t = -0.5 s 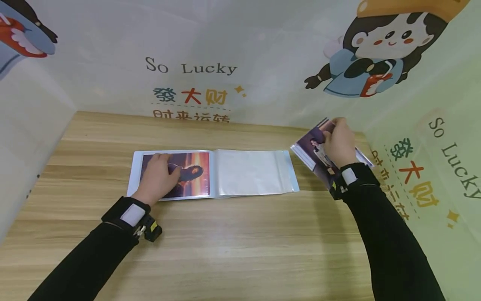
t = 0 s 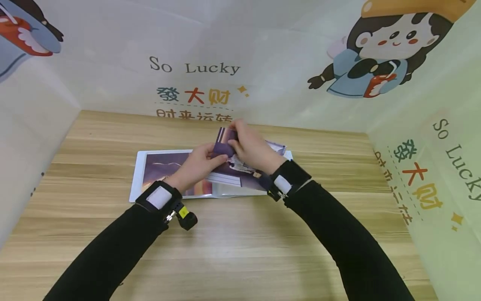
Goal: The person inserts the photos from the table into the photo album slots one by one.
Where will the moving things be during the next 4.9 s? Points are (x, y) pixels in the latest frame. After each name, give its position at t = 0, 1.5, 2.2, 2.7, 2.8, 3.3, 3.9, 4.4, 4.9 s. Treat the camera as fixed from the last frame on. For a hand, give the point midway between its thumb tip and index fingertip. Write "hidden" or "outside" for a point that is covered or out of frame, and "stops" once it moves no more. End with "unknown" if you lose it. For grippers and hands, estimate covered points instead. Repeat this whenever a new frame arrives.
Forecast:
purple photo of a figure in white: (247, 162) (182, 169) (192, 169) (203, 169) (207, 169) (224, 170) (238, 169) (252, 170) (254, 171)
left hand: (223, 153) (158, 159) (166, 159) (177, 161) (180, 161) (197, 164) (202, 156) (220, 158) (225, 162)

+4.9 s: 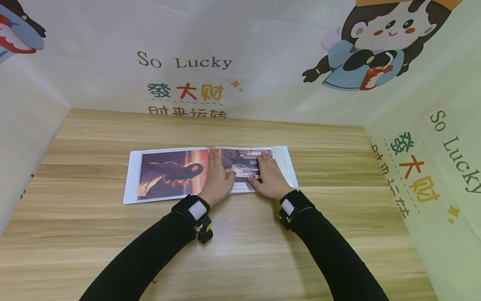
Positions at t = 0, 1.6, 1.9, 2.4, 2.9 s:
purple photo of a figure in white: (245, 170) (254, 174) (254, 174) (254, 174) hidden
light blue photo album: (213, 172) hidden (227, 162) (248, 158) (259, 163)
right hand: (248, 165) (241, 149) (229, 128) (263, 106) (284, 142)

